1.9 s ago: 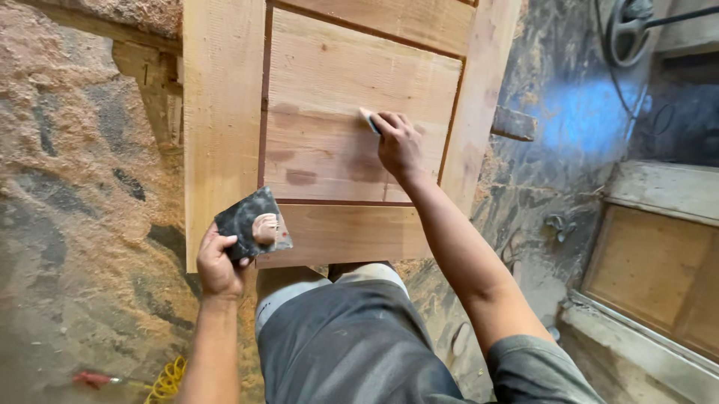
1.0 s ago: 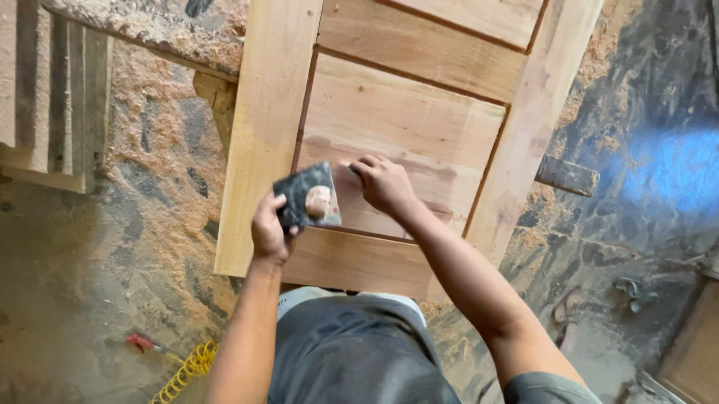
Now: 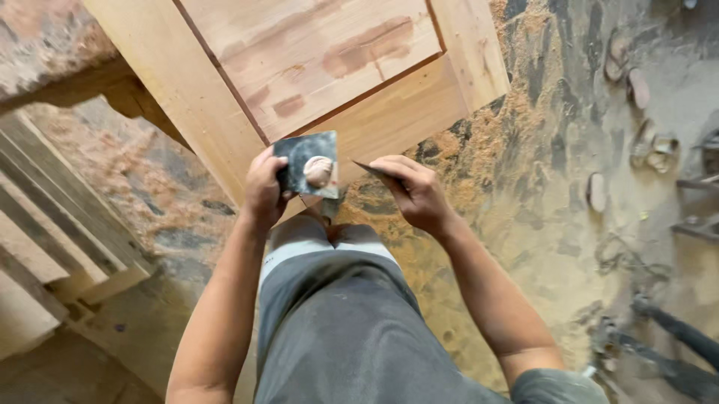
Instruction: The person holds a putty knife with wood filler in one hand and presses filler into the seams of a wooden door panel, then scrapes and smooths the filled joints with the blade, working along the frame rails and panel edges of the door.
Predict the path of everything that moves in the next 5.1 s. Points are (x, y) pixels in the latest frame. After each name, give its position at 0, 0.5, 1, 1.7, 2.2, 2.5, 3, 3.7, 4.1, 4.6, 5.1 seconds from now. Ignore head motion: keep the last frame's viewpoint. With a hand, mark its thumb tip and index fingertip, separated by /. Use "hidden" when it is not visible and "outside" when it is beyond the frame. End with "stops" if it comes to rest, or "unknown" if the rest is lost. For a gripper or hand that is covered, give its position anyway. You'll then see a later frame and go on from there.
square metal plate with filler blob: (307, 164) (333, 177) (218, 134) (192, 176) (170, 175) (176, 179) (199, 188) (220, 190) (223, 191) (236, 197) (261, 210)
small dark scraper blade: (376, 171) (342, 222) (307, 185) (286, 199) (263, 167) (266, 181) (291, 210) (311, 218) (319, 234) (292, 246) (281, 259)
left hand: (284, 159)/(295, 153) (313, 166)/(325, 165) (189, 125)/(209, 121) (169, 164)/(183, 161) (140, 163)/(157, 161) (146, 165)/(163, 163) (171, 173)/(190, 172) (204, 171)/(224, 169) (210, 178)/(227, 176) (223, 180)/(228, 181) (248, 194)/(257, 197)
right hand: (382, 177)/(375, 165) (364, 225)/(342, 215) (311, 200)/(303, 179) (296, 209)/(295, 190) (269, 172)/(275, 152) (272, 180)/(276, 162) (288, 210)/(292, 191) (315, 215)/(322, 207) (323, 231)/(330, 225) (291, 250)/(300, 235) (289, 268)/(283, 250)

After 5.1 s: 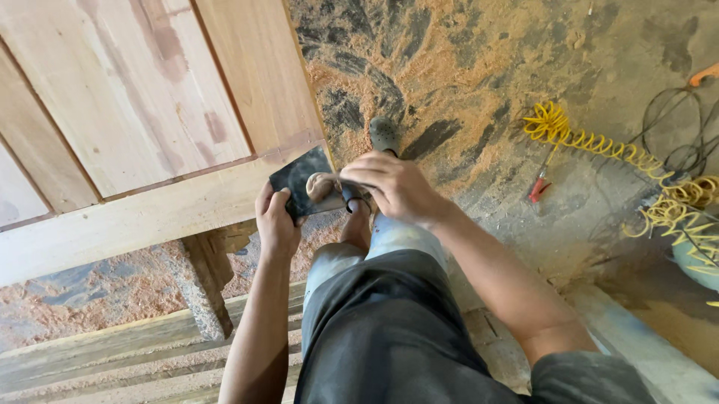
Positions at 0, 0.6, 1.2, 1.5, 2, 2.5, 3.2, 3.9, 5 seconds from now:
square metal plate with filler blob: (307, 183) (270, 191) (275, 205) (268, 191) (283, 152) (265, 87) (256, 111) (256, 104) (279, 171)
small dark scraper blade: (354, 182) (351, 152) (339, 135) (311, 146) (309, 151) (315, 99) outside outside (274, 69)
left hand: (286, 189)/(291, 182) (248, 203)/(252, 187) (254, 216)/(257, 205) (249, 202)/(252, 191) (260, 154)/(267, 144) (245, 98)/(249, 87) (235, 123)/(238, 113) (232, 115)/(237, 103) (274, 193)/(270, 184)
right hand: (368, 176)/(342, 177) (357, 158)/(349, 143) (338, 132)/(334, 120) (319, 149)/(306, 134) (343, 152)/(311, 150) (345, 75)/(310, 94) outside outside (282, 64)/(266, 62)

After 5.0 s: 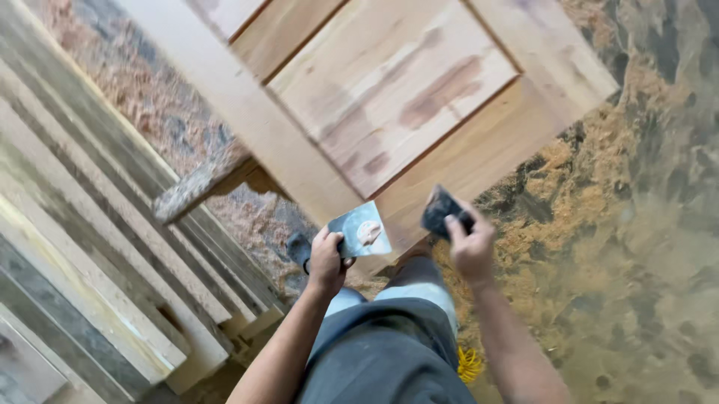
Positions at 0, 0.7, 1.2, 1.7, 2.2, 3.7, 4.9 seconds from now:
square metal plate with filler blob: (359, 231) (204, 241) (161, 163) (187, 134) (231, 115) (190, 75) (231, 106)
small dark scraper blade: (444, 212) (225, 278) (212, 211) (220, 193) (210, 111) (258, 107) (210, 124)
left hand: (339, 234)/(345, 227) (187, 245)/(186, 246) (145, 167)/(150, 155) (158, 119)/(182, 117) (222, 96)/(238, 102) (174, 62)/(186, 60) (218, 90)/(231, 89)
right hand: (451, 220)/(445, 203) (229, 283)/(220, 268) (219, 204)/(218, 192) (225, 198)/(227, 184) (222, 120)/(205, 100) (268, 112)/(261, 101) (208, 132)/(218, 118)

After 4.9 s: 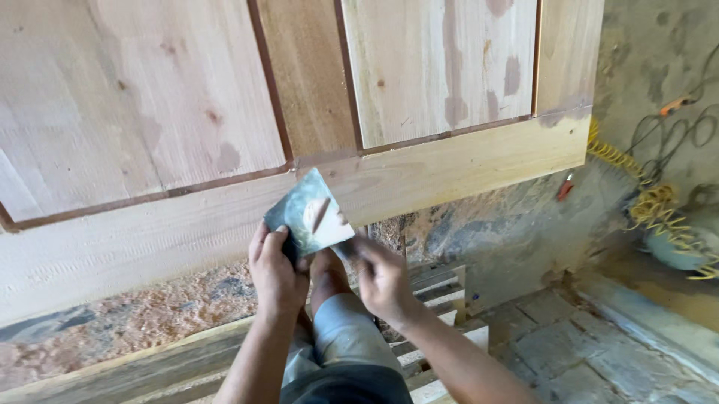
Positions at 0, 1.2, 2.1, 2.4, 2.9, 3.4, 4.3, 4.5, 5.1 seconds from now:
square metal plate with filler blob: (308, 217) (262, 207) (317, 195) (328, 172) (337, 179) (305, 154) (275, 175) stops
small dark scraper blade: (351, 247) (355, 186) (415, 224) (409, 198) (409, 204) (395, 212) (378, 162) (378, 166) (391, 190)
left hand: (284, 223)/(285, 208) (234, 214)/(241, 200) (295, 194)/(303, 188) (302, 165)/(314, 162) (313, 170)/(326, 166) (284, 163)/(290, 147) (251, 187)/(258, 172) stops
right hand: (358, 253)/(350, 235) (355, 197)/(345, 179) (417, 228)/(412, 216) (417, 203)/(406, 197) (416, 211)/(407, 202) (405, 207)/(396, 211) (387, 164)/(384, 160) (396, 164)/(384, 165) (392, 198)/(382, 191)

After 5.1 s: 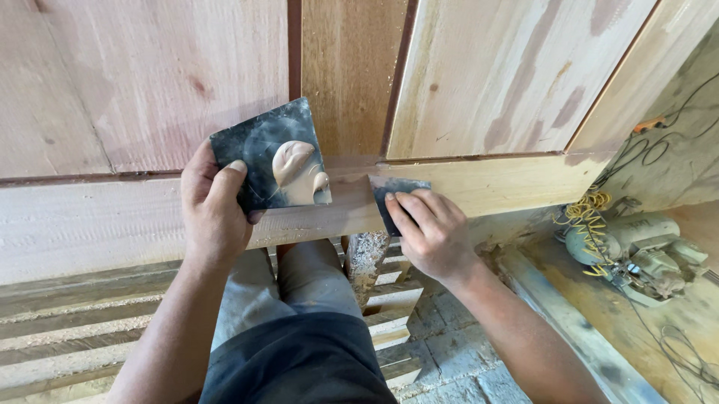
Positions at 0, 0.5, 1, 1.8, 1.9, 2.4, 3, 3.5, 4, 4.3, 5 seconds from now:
square metal plate with filler blob: (272, 157) (282, 161) (283, 166) (290, 167) (288, 166) (289, 165) (312, 189) (317, 178) (282, 151) (283, 168) (290, 183)
small dark scraper blade: (398, 200) (415, 189) (414, 174) (401, 175) (404, 175) (409, 180) (379, 256) (423, 222) (415, 197) (396, 184) (400, 224)
left hand: (239, 166)/(251, 150) (249, 169)/(261, 150) (250, 174)/(262, 151) (258, 174)/(269, 157) (258, 175)/(270, 155) (257, 172)/(270, 154) (278, 195)/(289, 175) (287, 181)/(297, 161) (255, 164)/(265, 146) (254, 176)/(265, 161) (263, 192)/(274, 173)
right hand: (396, 208)/(389, 199) (431, 188)/(417, 184) (436, 178)/(416, 167) (425, 177)/(408, 172) (425, 173)/(408, 172) (427, 169)/(411, 178) (377, 258)/(379, 248) (422, 221)/(416, 206) (414, 205)/(402, 198) (403, 196)/(397, 180) (402, 228)/(393, 213)

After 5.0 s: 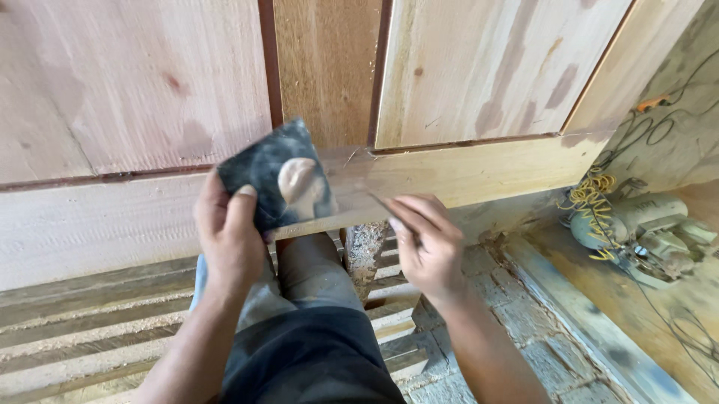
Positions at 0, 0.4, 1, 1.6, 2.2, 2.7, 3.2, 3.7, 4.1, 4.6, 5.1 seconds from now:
square metal plate with filler blob: (279, 177) (310, 185) (296, 187) (286, 186) (286, 188) (284, 189) (285, 189) (284, 188) (280, 186) (278, 189) (276, 191)
small dark scraper blade: (393, 213) (374, 245) (408, 173) (397, 165) (401, 167) (399, 170) (396, 167) (399, 167) (414, 165) (397, 163) (395, 162)
left hand: (252, 188)/(262, 168) (279, 195)/(289, 178) (266, 196)/(276, 174) (255, 198)/(265, 175) (255, 201)/(265, 175) (255, 201)/(264, 179) (255, 201)/(265, 177) (254, 199)/(263, 176) (251, 197)/(259, 177) (248, 203)/(256, 180) (247, 204)/(257, 182)
right hand: (395, 217)/(385, 202) (374, 248)/(375, 233) (428, 181)/(410, 165) (423, 173)/(400, 159) (427, 170)/(403, 161) (424, 169)/(400, 162) (420, 165)/(399, 161) (427, 164)/(406, 164) (444, 164)/(417, 160) (424, 168)/(398, 157) (420, 163)/(396, 155)

